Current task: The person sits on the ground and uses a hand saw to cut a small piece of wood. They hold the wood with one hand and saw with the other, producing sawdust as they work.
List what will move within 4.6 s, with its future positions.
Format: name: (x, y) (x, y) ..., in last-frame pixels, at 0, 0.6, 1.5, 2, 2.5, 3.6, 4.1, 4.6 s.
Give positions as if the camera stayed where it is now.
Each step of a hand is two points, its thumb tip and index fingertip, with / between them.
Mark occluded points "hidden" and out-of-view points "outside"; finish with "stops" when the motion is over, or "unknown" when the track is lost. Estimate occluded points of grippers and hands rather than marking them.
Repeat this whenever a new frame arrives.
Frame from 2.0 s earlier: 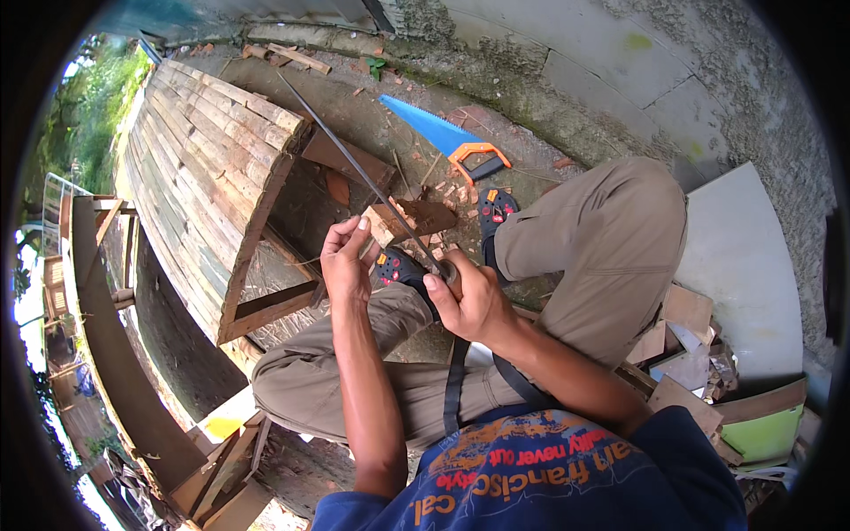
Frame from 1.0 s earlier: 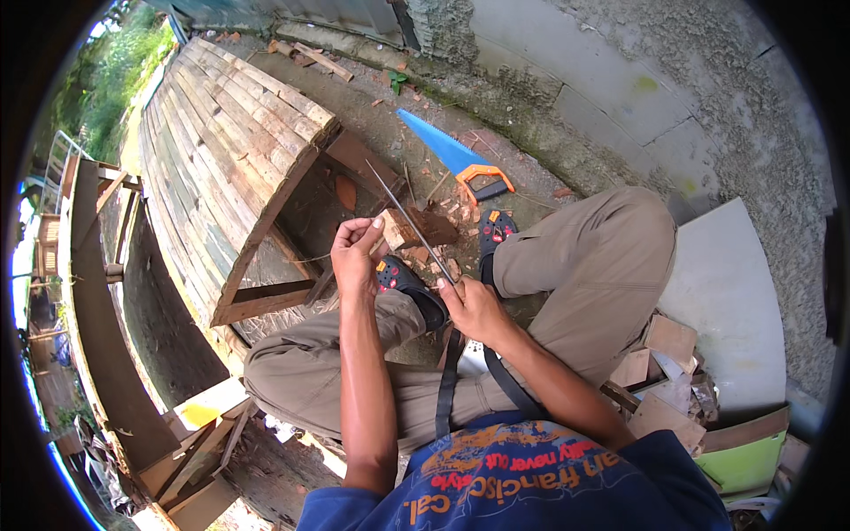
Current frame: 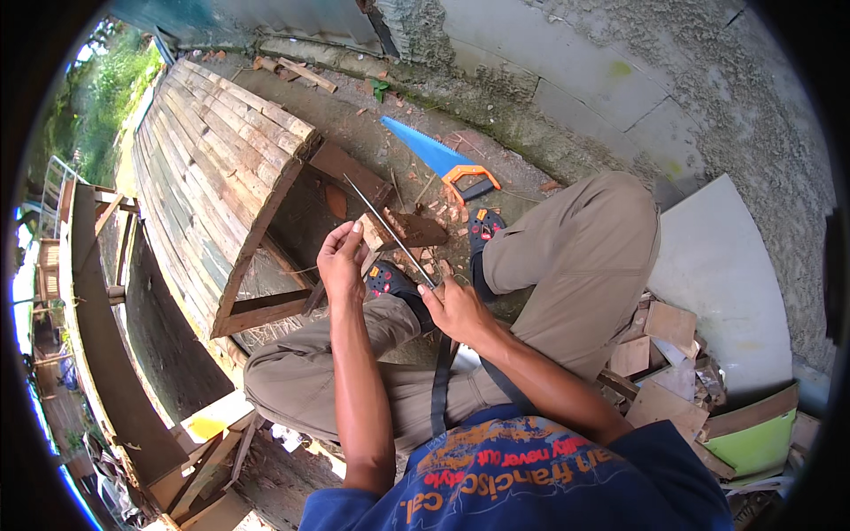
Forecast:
machete with wooden handle: (397, 239) (465, 205) (472, 208) (487, 197) (484, 193) (473, 153) (406, 186) (380, 229)
notched wooden plank: (402, 231) (388, 224) (399, 209) (416, 210) (404, 205) (395, 208) (396, 208) (388, 236)
left hand: (355, 225)/(352, 224) (372, 221)/(349, 210) (384, 194)/(381, 185) (364, 164)/(397, 168) (359, 160)/(397, 161) (376, 171)/(381, 168) (396, 206)/(381, 188) (358, 240)/(364, 235)
right hand: (420, 284)/(438, 290) (450, 244)/(461, 270) (459, 245)/(467, 258) (472, 235)/(473, 251) (469, 236)/(466, 249) (444, 199)/(447, 196) (411, 243)/(429, 244) (403, 273)/(418, 276)

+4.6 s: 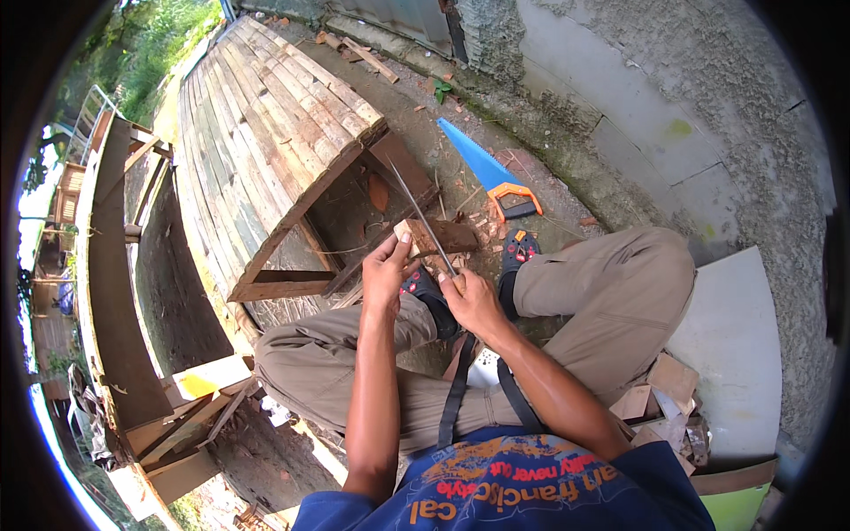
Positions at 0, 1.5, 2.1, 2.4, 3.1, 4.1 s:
machete with wooden handle: (428, 228) (424, 215) (423, 218) (427, 210) (440, 206) (463, 191)
notched wooden plank: (434, 238) (438, 230) (438, 229) (440, 225) (447, 226) (462, 219)
left hand: (405, 234)/(410, 230) (423, 228)/(416, 219) (423, 226)/(418, 217) (429, 224)/(421, 211) (444, 240)/(423, 208) (475, 239)/(441, 197)
right hand: (442, 277)/(454, 283) (450, 273)/(461, 271) (451, 272)/(462, 262) (453, 267)/(465, 262) (460, 260)/(471, 259) (475, 251)/(483, 248)

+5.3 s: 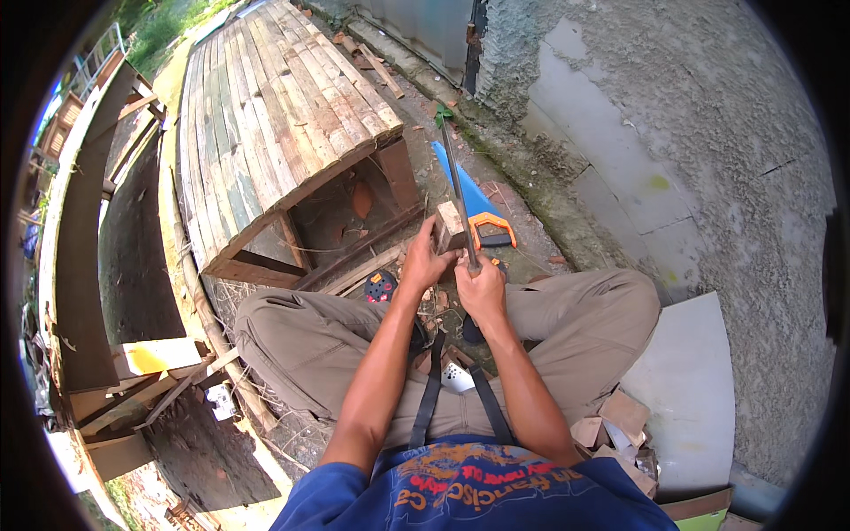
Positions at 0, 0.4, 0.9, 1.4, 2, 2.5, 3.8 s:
machete with wooden handle: (462, 206) (454, 209) (462, 201) (449, 219) (443, 217) (435, 214) (442, 232)
notched wooden plank: (450, 232) (444, 235) (449, 229) (438, 232) (425, 229) stops
left hand: (458, 256)/(437, 214) (450, 260)/(427, 209) (453, 258)/(431, 202) (448, 253)/(434, 214) (418, 222)/(415, 211) (415, 222)/(411, 212) (415, 215)/(414, 208)
right hand: (461, 261)/(468, 263) (455, 263)/(458, 264) (464, 272)/(470, 281) (453, 270)/(461, 276) (440, 270)/(448, 273) (436, 269)/(446, 273) (442, 279)/(451, 284)

